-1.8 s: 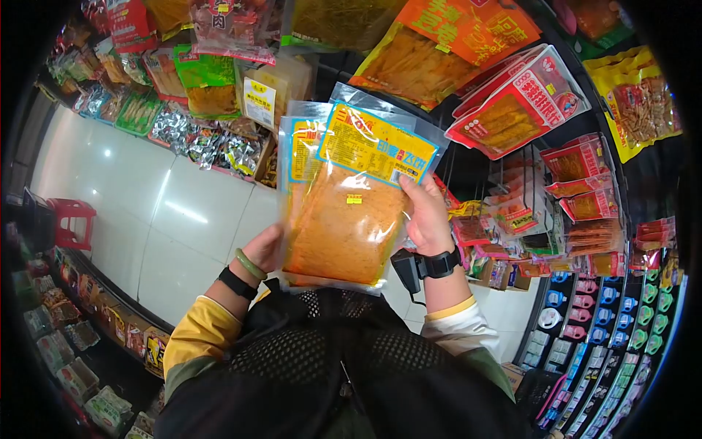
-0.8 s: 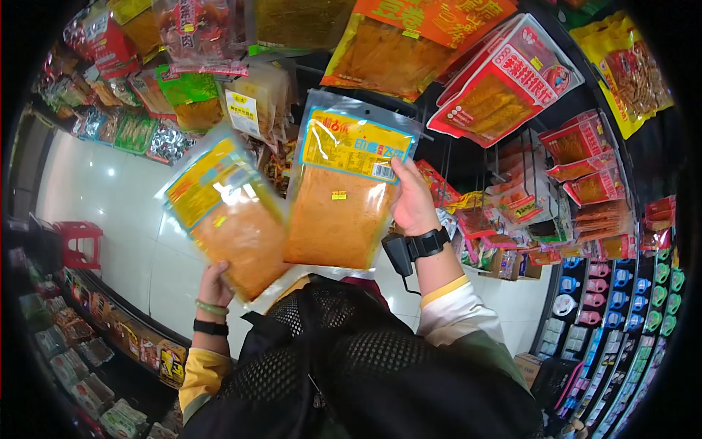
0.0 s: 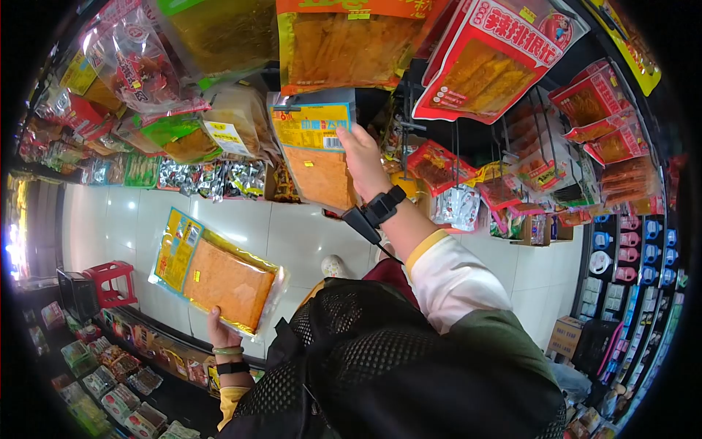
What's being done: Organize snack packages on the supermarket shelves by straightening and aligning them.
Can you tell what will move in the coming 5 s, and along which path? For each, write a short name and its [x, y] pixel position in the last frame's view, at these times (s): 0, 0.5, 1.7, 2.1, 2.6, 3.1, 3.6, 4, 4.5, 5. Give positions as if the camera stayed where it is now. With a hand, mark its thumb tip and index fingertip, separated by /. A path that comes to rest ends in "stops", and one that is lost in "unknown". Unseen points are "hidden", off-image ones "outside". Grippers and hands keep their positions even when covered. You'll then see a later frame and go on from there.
yellow and blue flat tofu snack packet: [316, 148] [315, 122] hidden hidden hidden hidden hidden hidden hidden hidden
yellow and blue flat tofu snack packet: [217, 274] [243, 242] [309, 172] [312, 150] [310, 157] [326, 117] [330, 122] [330, 122] hidden hidden
yellow and blue flat tofu snack packet: hidden hidden [239, 262] [239, 265] [239, 268] [248, 257] [258, 244] [269, 226] [299, 195] [315, 167]
left hand: [215, 307]/[219, 287] [232, 287]/[240, 269] [220, 290]/[233, 277] unknown
right hand: [340, 128]/[329, 123] [306, 172]/[313, 166] [346, 130]/[335, 127] [338, 133]/[333, 134] [330, 139]/[327, 147] [340, 111]/[334, 110] [308, 207]/[307, 202] [305, 216]/[297, 213] [325, 172]/[316, 167] [340, 146]/[332, 141]

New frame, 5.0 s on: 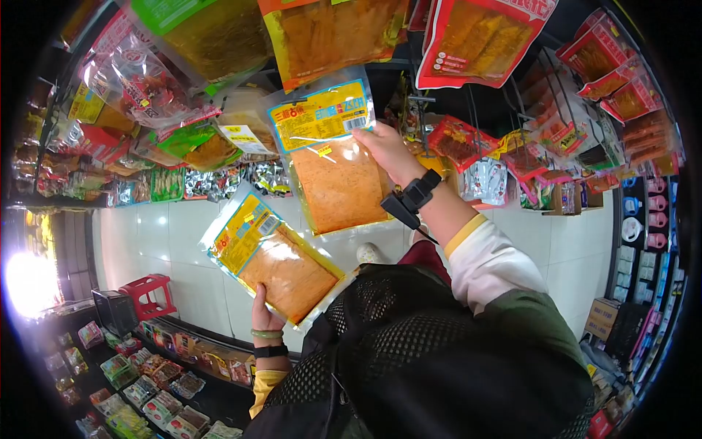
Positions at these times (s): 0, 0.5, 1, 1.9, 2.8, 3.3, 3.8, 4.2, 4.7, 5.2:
yellow and blue flat tofu snack packet: [332, 154] [326, 147] [332, 125] [331, 128] [327, 118] hidden hidden hidden hidden hidden
yellow and blue flat tofu snack packet: [276, 258] [272, 269] [275, 264] hidden [286, 236] [315, 190] [329, 161] [332, 150] [330, 133] [335, 119]
right hand: [353, 130]/[345, 126] [348, 132]/[344, 131] [343, 117]/[340, 121] [338, 110]/[341, 122] [332, 169]/[335, 154] [335, 182]/[328, 179] [355, 149]/[350, 152] [357, 139]/[355, 144] [343, 136]/[336, 140] [343, 182]/[341, 174]

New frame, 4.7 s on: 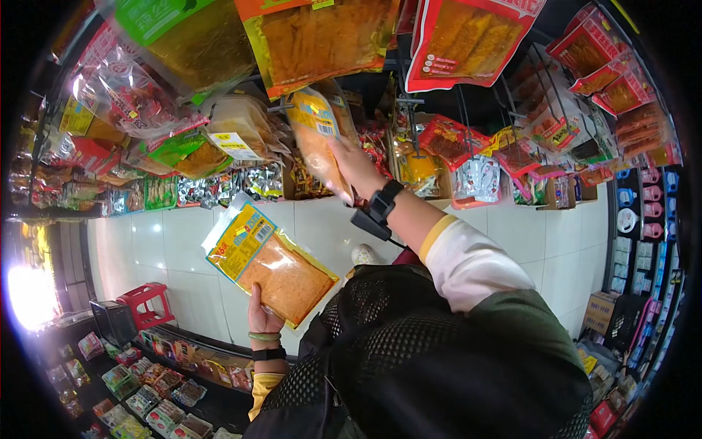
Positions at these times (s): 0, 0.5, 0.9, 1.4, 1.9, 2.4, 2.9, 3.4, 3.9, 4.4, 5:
yellow and blue flat tofu snack packet: [319, 137] [324, 123] hidden hidden hidden hidden hidden hidden hidden hidden hidden
yellow and blue flat tofu snack packet: [271, 262] [275, 245] [305, 173] [317, 151] [317, 123] stops
red spicy shreds packet with barcode: [600, 78] [600, 78] [600, 78] [600, 78] [600, 78] [600, 78] [600, 78] [600, 78] [600, 78] [595, 66] [622, 91]
left hand: [253, 284]/[269, 271] [258, 274]/[273, 260] [272, 257]/[280, 240] [266, 275]/[278, 262] [274, 275]/[286, 262] [281, 269]/[293, 257] [275, 267]/[286, 254] [298, 252]/[309, 241] [370, 231]/[378, 222] [398, 238]/[402, 229] [412, 233]/[415, 222]
right hand: [332, 140]/[326, 144] [334, 186]/[332, 179] [327, 165]/[316, 167] [340, 140]/[339, 147] [335, 139]/[334, 137] [407, 171]/[411, 161] [450, 166]/[449, 157] [485, 100]/[465, 72] [617, 101]/[621, 92] [624, 64]/[618, 52] [647, 87]/[644, 78]

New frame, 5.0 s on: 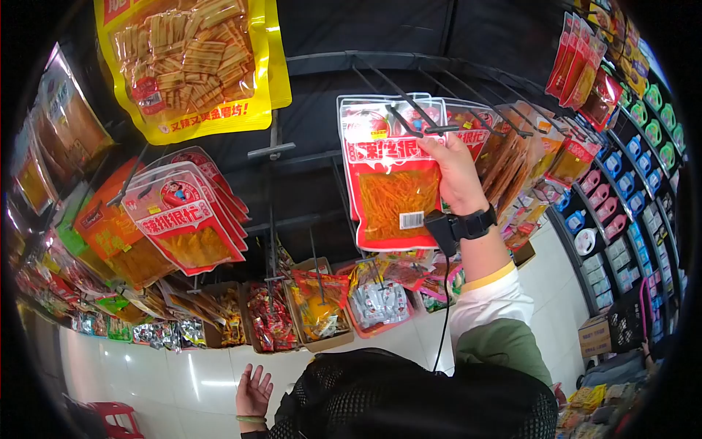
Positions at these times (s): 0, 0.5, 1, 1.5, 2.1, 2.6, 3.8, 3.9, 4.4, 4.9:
red spicy shreds packet with barcode: [397, 176] [421, 212] [372, 302] [311, 318] [313, 223] [308, 217] [292, 120] stops
red spicy shreds packet: hidden hidden hidden [253, 319] [267, 345] [263, 347] [305, 267] [304, 236] [296, 204] [286, 187]
red spicy shreds packet with barcode: hidden hidden hidden [223, 307] [206, 322] [200, 327] [261, 331] [262, 332] [248, 336] [270, 332]
left hand: [243, 375]/[251, 367] [252, 357]/[262, 341] [316, 367]/[296, 302] [275, 346]/[272, 324] [248, 363]/[250, 346] [246, 366]/[248, 349] [256, 345]/[263, 331] [252, 347]/[259, 333] [238, 355]/[246, 341] [262, 348]/[270, 342]
right hand: [423, 137]/[417, 129] [450, 155]/[438, 143] [406, 271]/[390, 246] [325, 270]/[309, 258] [329, 182]/[313, 162] [322, 176]/[307, 159] [329, 228]/[307, 219] [331, 192]/[309, 187] [322, 165]/[305, 161] [294, 306]/[283, 285]

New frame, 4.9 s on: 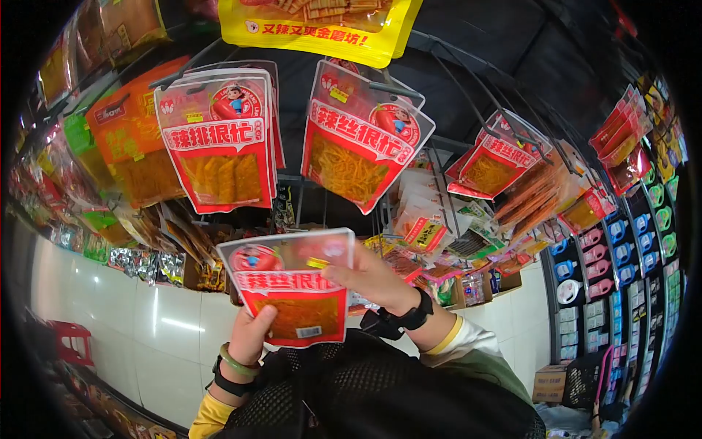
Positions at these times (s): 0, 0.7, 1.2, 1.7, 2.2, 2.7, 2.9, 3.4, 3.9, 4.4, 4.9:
red spicy shreds packet with barcode: [291, 288] [355, 169] [346, 156] [342, 150] stops
red spicy shreds packet: [499, 157] [499, 157] [499, 157] [501, 159] [491, 162] [510, 189] [520, 204] [453, 258] [405, 266] [478, 184] [466, 159]
red spicy shreds packet: hidden hidden hidden hidden hidden hidden hidden hidden [279, 268] [309, 272] [316, 274]
left hand: [267, 304]/[275, 298] [257, 313]/[271, 297] [266, 314]/[277, 300] [265, 307]/[278, 296] [262, 311]/[273, 300] [261, 306]/[272, 296] [261, 306]/[273, 295] [331, 303]/[331, 270] [332, 309]/[336, 291] [295, 301]/[300, 281] [302, 305]/[308, 287]
right hand: [330, 265]/[321, 239] [413, 126]/[390, 125] [402, 123]/[382, 124] [525, 168]/[539, 164] [525, 157]/[523, 150] [553, 178]/[548, 169] [563, 194]/[555, 178] [489, 260]/[480, 243] [444, 239]/[429, 232] [517, 172]/[503, 164] [492, 162]/[483, 150]

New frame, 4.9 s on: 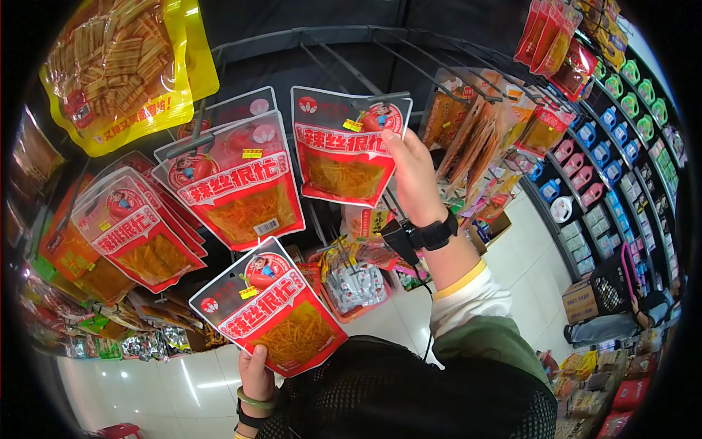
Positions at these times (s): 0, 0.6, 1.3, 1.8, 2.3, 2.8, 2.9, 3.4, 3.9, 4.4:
red spicy shreds packet: [272, 309] [332, 257] [349, 165] [344, 173] stops
white snack pouch with red and yellow label: [367, 222] [367, 222] [367, 222] [367, 222] [367, 222] [367, 222] [367, 222] [380, 221] [378, 215] [405, 237]
left hand: [259, 347]/[262, 327] [295, 347]/[290, 315] [286, 352]/[292, 330] [254, 352]/[261, 337] [254, 364]/[257, 351] [243, 373]/[249, 362] [242, 374]/[247, 363] [316, 336]/[313, 328] [343, 334]/[335, 328] [355, 305]/[338, 296]
right hand: [387, 135]/[374, 125] [378, 219]/[363, 211] [394, 123]/[383, 120] [412, 221]/[408, 214] [366, 256]/[365, 248] [413, 236]/[423, 221] [412, 226]/[422, 212] [401, 210]/[396, 207] [395, 195]/[391, 182] [418, 221]/[410, 217]

